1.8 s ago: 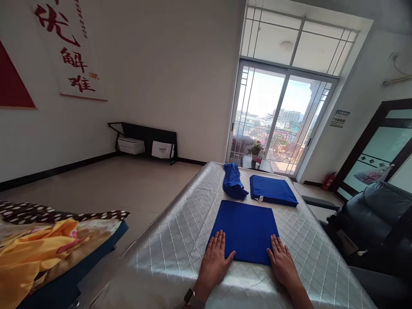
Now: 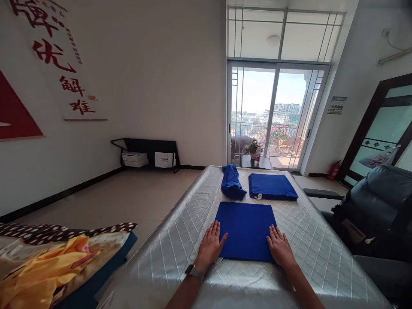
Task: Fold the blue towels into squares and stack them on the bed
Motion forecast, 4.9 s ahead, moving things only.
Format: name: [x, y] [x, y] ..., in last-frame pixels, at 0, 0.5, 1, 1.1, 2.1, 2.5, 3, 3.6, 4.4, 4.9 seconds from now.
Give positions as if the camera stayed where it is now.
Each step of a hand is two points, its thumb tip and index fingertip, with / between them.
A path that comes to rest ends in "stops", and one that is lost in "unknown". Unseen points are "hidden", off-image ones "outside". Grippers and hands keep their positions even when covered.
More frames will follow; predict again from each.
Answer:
left hand: [226, 235]/[220, 222] [227, 236]/[219, 223] [268, 229]/[263, 219] [268, 229]/[264, 219] [226, 220]/[219, 212] [226, 220]/[220, 212] [247, 224]/[244, 213] [245, 216]/[240, 208] [229, 212]/[222, 206] [229, 214]/[223, 207]
right hand: [268, 238]/[270, 227] [267, 227]/[268, 218] [267, 228]/[268, 219] [267, 228]/[268, 219] [266, 222]/[267, 214] unknown

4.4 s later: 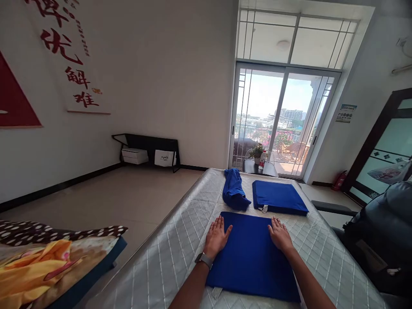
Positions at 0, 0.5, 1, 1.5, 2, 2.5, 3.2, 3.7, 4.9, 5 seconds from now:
left hand: [231, 227]/[223, 218] [231, 229]/[224, 219] [247, 223]/[237, 214] [263, 228]/[259, 218] [230, 223]/[227, 215] [231, 221]/[225, 212] [232, 222]/[228, 212] [275, 231]/[270, 221] [234, 227]/[226, 217] [238, 225]/[228, 215]
right hand: [269, 229]/[271, 220] [268, 228]/[272, 219] [269, 229]/[271, 220] [269, 229]/[272, 220] [268, 229]/[271, 219] [268, 228]/[271, 219] [269, 233]/[273, 224] [272, 237]/[272, 225] [272, 241]/[275, 231] [273, 242]/[276, 231]

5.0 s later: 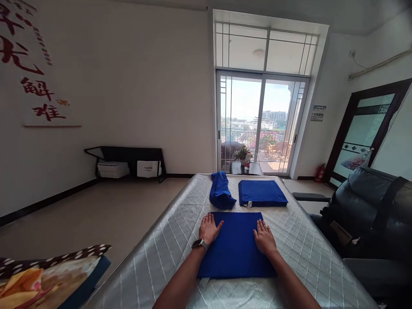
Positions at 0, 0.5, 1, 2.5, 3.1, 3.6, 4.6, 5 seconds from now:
left hand: [223, 222]/[214, 215] [252, 234]/[247, 225] [216, 235]/[208, 226] [217, 243]/[209, 232] [251, 250]/[246, 235] [220, 254]/[214, 239] [254, 264]/[250, 245] [224, 260]/[215, 244]
right hand: [255, 232]/[258, 222] [255, 232]/[258, 222] [255, 232]/[258, 222] [256, 241]/[259, 229] [257, 252]/[259, 239] [257, 252]/[260, 238] [259, 263]/[261, 247] [260, 263]/[261, 247]

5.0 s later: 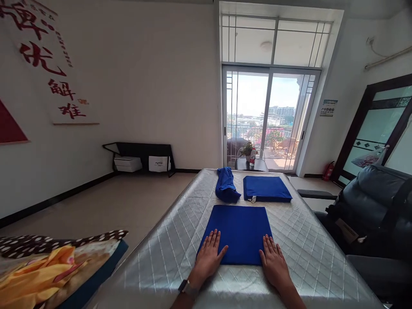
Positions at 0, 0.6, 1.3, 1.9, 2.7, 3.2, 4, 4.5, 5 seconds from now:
left hand: [228, 248]/[220, 233] [222, 253]/[214, 236] [223, 254]/[215, 236] [255, 241]/[249, 227] [224, 256]/[213, 234] [231, 248]/[228, 233] [240, 268]/[237, 247] [242, 258]/[239, 241] [245, 235]/[240, 224]
right hand: [262, 252]/[264, 238] [262, 254]/[264, 239] [260, 243]/[263, 231] stops

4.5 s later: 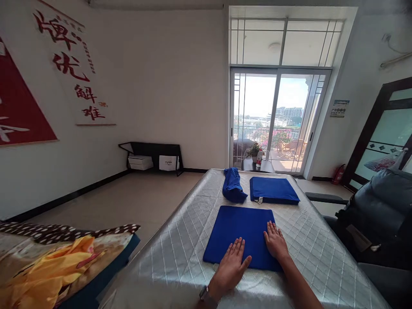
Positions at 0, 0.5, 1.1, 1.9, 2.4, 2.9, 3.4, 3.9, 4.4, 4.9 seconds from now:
left hand: [249, 258]/[245, 240] [251, 235]/[247, 224] [225, 232]/[218, 221] [265, 227]/[262, 217] [231, 219]/[226, 211] [231, 217]/[225, 210] [230, 217]/[225, 210] [246, 219]/[243, 210] [262, 216]/[258, 209] [229, 213]/[224, 206]
right hand: [265, 232]/[268, 222] [266, 233]/[268, 223] [267, 230]/[269, 221] [265, 224]/[266, 216] [264, 223]/[267, 215] [264, 217]/[266, 210] stops

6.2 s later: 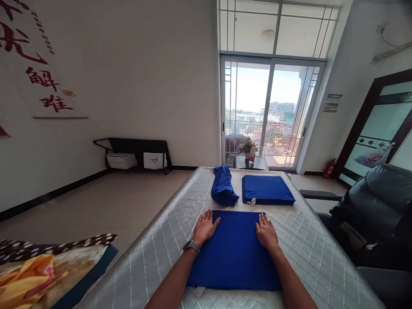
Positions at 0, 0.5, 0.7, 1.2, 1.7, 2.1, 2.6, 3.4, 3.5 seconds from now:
left hand: [218, 220]/[214, 212] [260, 223]/[256, 215] [242, 221]/[239, 213] [222, 220]/[217, 211] [221, 218]/[217, 210] [221, 219]/[216, 211] [254, 235]/[253, 223] [218, 233]/[212, 222] [218, 233]/[212, 222]
right hand: [257, 224]/[260, 215] [259, 226]/[260, 216] [258, 225]/[261, 216] [258, 224]/[260, 215] [257, 224]/[260, 215] [257, 229]/[260, 220] [258, 231]/[260, 220] [259, 232]/[261, 221] [259, 235]/[261, 224]

